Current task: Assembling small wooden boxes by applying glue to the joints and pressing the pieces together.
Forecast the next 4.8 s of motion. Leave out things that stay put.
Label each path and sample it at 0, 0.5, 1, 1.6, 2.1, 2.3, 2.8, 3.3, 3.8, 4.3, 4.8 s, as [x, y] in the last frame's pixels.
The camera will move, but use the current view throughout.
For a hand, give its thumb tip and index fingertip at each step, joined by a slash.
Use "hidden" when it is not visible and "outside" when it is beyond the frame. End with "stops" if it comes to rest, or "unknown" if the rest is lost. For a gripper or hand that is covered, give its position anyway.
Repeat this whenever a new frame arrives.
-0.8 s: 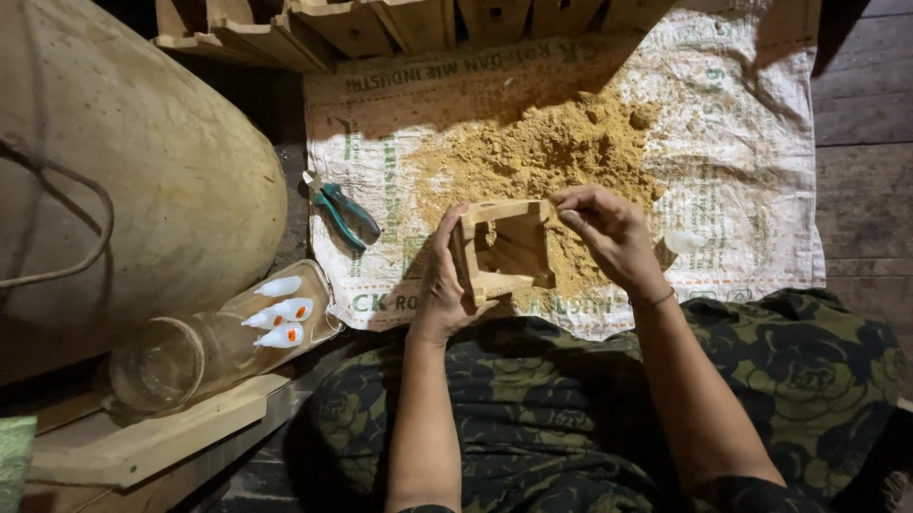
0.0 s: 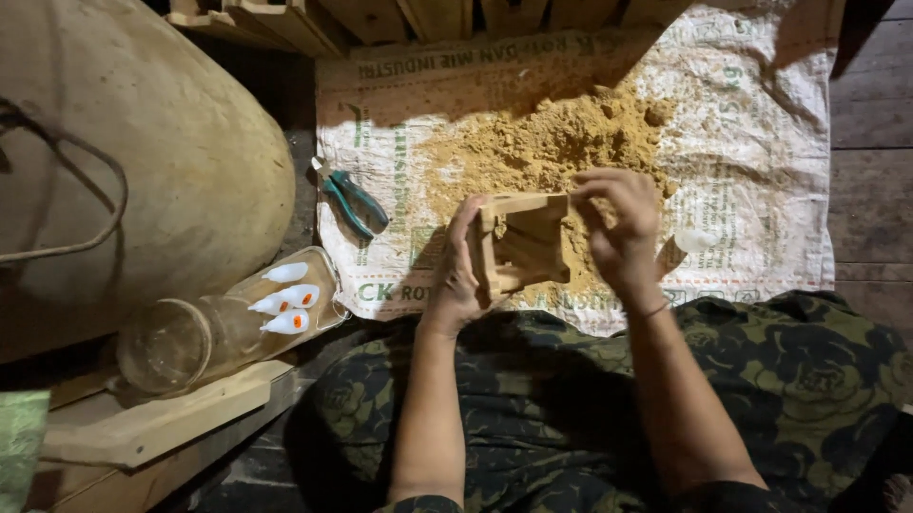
small white glue bottle: [693, 239] [693, 239] [693, 239] [693, 239] [680, 232] [642, 224] [589, 210] [579, 211] [574, 213] [581, 212] [559, 224]
left hand: [527, 282]/[472, 202] [529, 296]/[474, 202] [514, 277]/[467, 206] [524, 293]/[459, 196] [520, 283]/[458, 198] [520, 284]/[459, 199] [528, 281]/[468, 198] [524, 281]/[469, 199] [530, 267]/[471, 197] [525, 277]/[470, 199] [526, 259]/[476, 198]
right hand: [575, 194]/[576, 198] [570, 210]/[570, 208] [564, 189]/[566, 181] [674, 251]/[738, 249] [665, 225]/[677, 211] [625, 226]/[647, 207] [593, 211]/[595, 192] [588, 209]/[586, 197] [582, 209]/[580, 199] [593, 208]/[589, 200] [570, 217]/[573, 207]

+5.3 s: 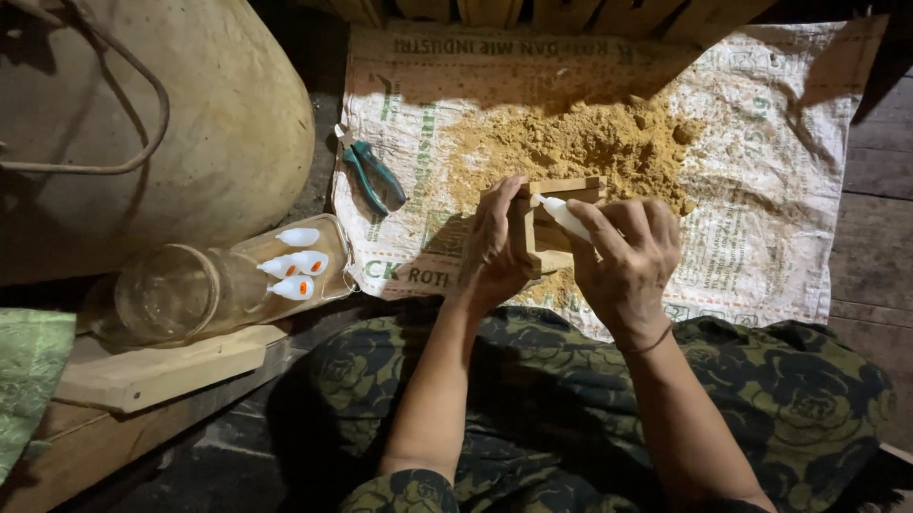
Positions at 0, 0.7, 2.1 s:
small white glue bottle: [568, 218] [587, 222] [593, 274]
left hand: [539, 244]/[521, 180] [543, 258]/[505, 180] [547, 256]/[497, 174]
right hand: [563, 225]/[571, 207] [589, 219]/[593, 211] [592, 269]/[599, 263]

